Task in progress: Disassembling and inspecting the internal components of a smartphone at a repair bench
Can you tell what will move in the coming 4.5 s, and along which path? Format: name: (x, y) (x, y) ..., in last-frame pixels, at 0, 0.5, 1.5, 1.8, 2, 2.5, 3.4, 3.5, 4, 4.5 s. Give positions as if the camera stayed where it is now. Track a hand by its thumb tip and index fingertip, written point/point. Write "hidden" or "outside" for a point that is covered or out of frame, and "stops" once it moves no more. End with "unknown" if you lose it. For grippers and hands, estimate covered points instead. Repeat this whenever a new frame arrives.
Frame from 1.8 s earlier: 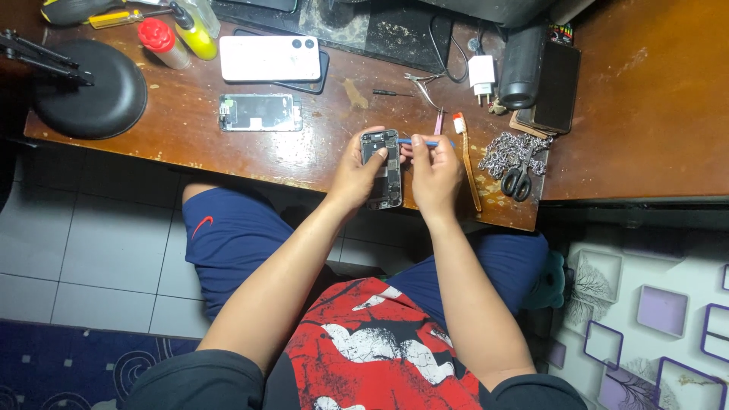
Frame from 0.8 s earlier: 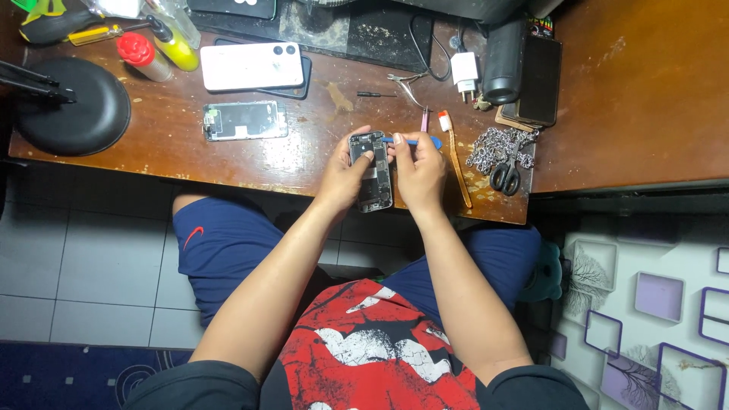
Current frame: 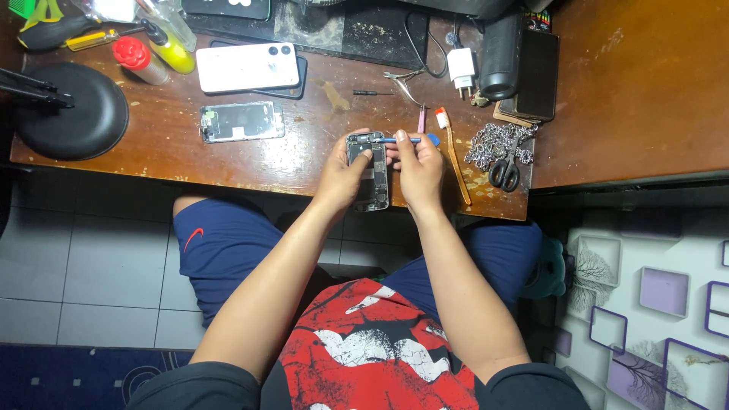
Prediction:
opened smartphone body: (368, 172) (368, 171) (370, 171) (373, 169) (375, 170) (374, 171) (362, 172) (349, 168) (338, 144) (346, 144)
blue plastic pry tool: (401, 140) (399, 141) (420, 134) (405, 137) stops
left hand: (369, 153)/(366, 127) (371, 143)/(370, 139) (386, 143)/(383, 140) (382, 144)/(381, 136) (385, 146)/(384, 135) (375, 146)/(376, 136) (369, 146)/(361, 134) (359, 144)/(347, 128) (357, 151)/(330, 113) (357, 153)/(338, 111)
right hand: (401, 132)/(394, 137) (404, 132)/(396, 139) (418, 135)/(416, 128) (416, 150)/(408, 148) (417, 151)/(407, 148) (393, 151)/(396, 147) (395, 144)/(394, 146) (397, 145)/(397, 146) (413, 134)/(410, 132) (407, 135)/(405, 135)

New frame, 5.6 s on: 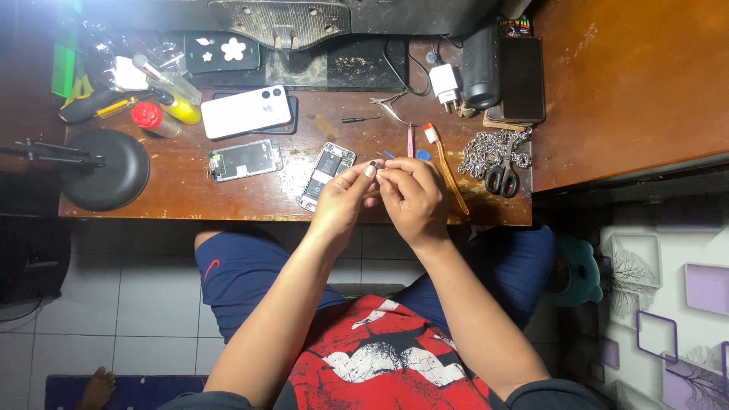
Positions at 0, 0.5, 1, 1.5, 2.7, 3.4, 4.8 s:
tiny phone camera module: (376, 165) (376, 172) (373, 173) (368, 174) hidden (289, 175) (286, 165)
tiny metal bracket: hidden hidden hidden (376, 177) (360, 176) (265, 124) hidden
left hand: (375, 167)/(381, 161) (375, 171)/(379, 170) (370, 170)/(373, 171) (361, 169)/(366, 172) (335, 173)/(342, 173) (285, 175)/(289, 173) (282, 166)/(288, 165)
right hand: (383, 172)/(380, 174) (380, 175)/(378, 170) (377, 175)/(376, 176) (382, 180)/(381, 181) (365, 182)/(364, 182) (276, 125)/(273, 122) (302, 132)/(297, 132)

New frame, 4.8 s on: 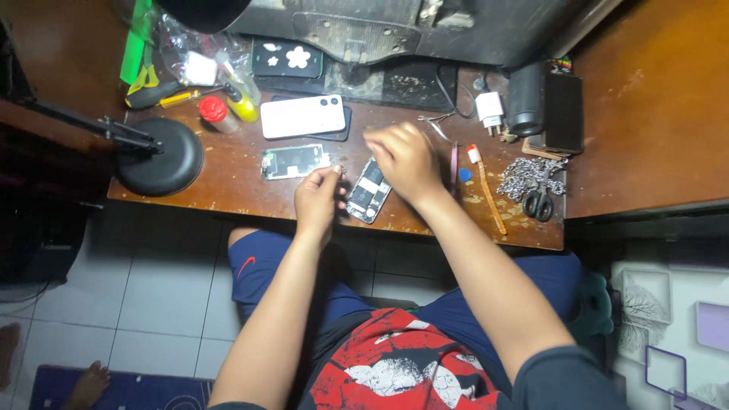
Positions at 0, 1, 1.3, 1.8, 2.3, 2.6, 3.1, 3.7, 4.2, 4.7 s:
tiny phone camera module: (342, 171) (438, 190) stops
left hand: (339, 171)/(343, 171) (434, 189)/(433, 189) (434, 189)/(431, 191) (428, 188)/(429, 194) (429, 189)/(429, 196) (429, 190)/(429, 196) (428, 191)/(430, 196) (430, 191)/(432, 188) (431, 192)/(431, 195) (435, 194)/(435, 198)
right hand: (369, 140)/(363, 141) (440, 196)/(443, 186) (439, 196)/(440, 190) (439, 196)/(438, 191) (441, 196)/(437, 192) (441, 197)/(440, 195) (441, 196)/(442, 196) (445, 194)/(443, 192) (442, 197)/(448, 184) (443, 195)/(445, 189)

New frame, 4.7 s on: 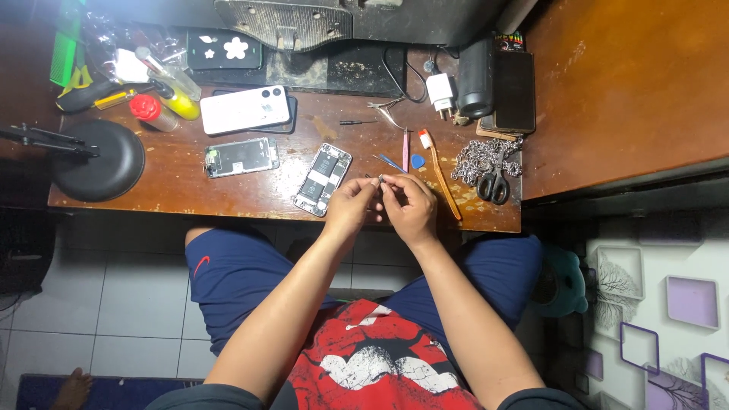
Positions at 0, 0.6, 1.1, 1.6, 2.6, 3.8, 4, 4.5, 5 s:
opened smartphone body: (322, 179) (322, 179) (322, 179) (322, 179) (322, 179) (324, 177) (333, 180) (341, 194) (357, 193)
slim metal precision screwdriver: hidden hidden hidden hidden (373, 184) (373, 184) (373, 184) (390, 174) (407, 163)
tiny phone camera module: (379, 179) (380, 181) (379, 182) (376, 177) (255, 123) stops
left hand: (379, 183)/(381, 187) (380, 183)/(383, 186) (377, 183)/(380, 185) (374, 180)/(377, 182) (249, 123)/(250, 131) (341, 183)/(318, 151) (345, 164)/(342, 159) (345, 177)/(341, 170) (363, 177)/(351, 152)
right hand: (384, 183)/(384, 178) (385, 185)/(385, 169) (384, 185)/(383, 173) (385, 183)/(385, 171) (376, 187)/(377, 178) (384, 180)/(390, 176) (386, 180)/(388, 182) (387, 176)/(389, 174) (405, 167)/(420, 146)

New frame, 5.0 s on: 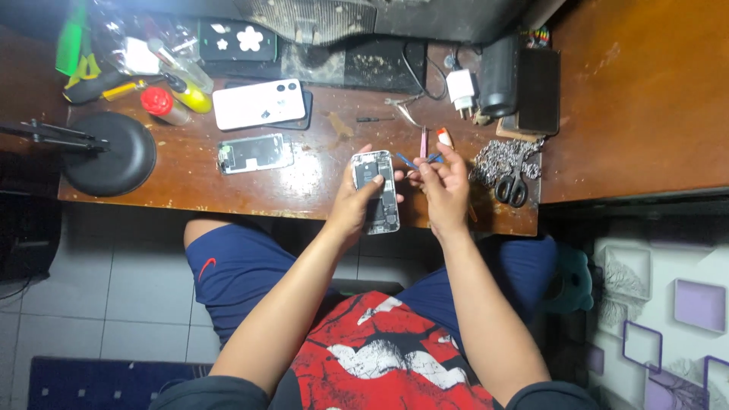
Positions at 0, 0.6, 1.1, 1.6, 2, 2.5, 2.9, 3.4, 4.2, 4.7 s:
opened smartphone body: (375, 192) (378, 200) (378, 202) (379, 201) (382, 204) (383, 205) (384, 209) stops
slim metal precision screwdriver: (426, 163) (424, 164) (422, 164) (421, 163) (422, 164) (426, 167) (425, 167) (427, 164) (412, 167) (409, 166)
left hand: (382, 177)/(370, 150) (385, 192)/(375, 155) (385, 193)/(376, 159) (388, 190)/(377, 158) (387, 196)/(375, 160) (384, 188)/(382, 162) (384, 189)/(387, 166) (388, 191)/(390, 167) (397, 198)/(399, 169) (397, 199)/(399, 170)
right hand: (424, 166)/(440, 145) (423, 165)/(438, 145) (417, 169)/(434, 145) (416, 168)/(431, 145) (419, 168)/(434, 146) (423, 168)/(433, 148) (424, 168)/(432, 149) (426, 166)/(436, 146) (411, 172)/(421, 154) (409, 174)/(417, 154)

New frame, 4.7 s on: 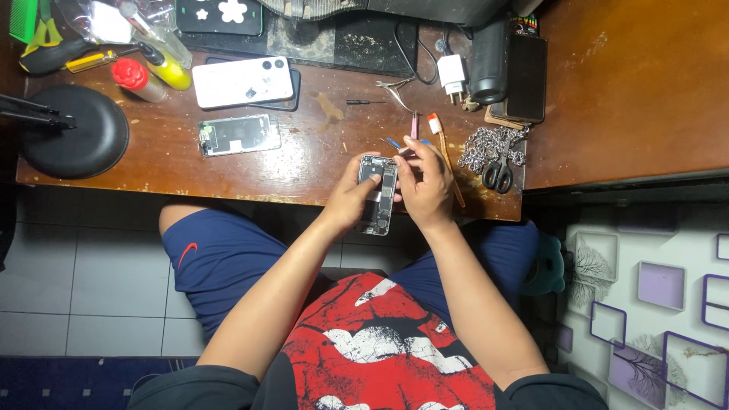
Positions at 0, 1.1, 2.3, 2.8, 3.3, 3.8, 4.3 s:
right hand: (402, 158)/(410, 138) (396, 158)/(398, 147) (405, 158)/(405, 143) (408, 160)/(411, 143) (408, 161)/(412, 142) (408, 157)/(414, 143) (413, 156)/(421, 140)

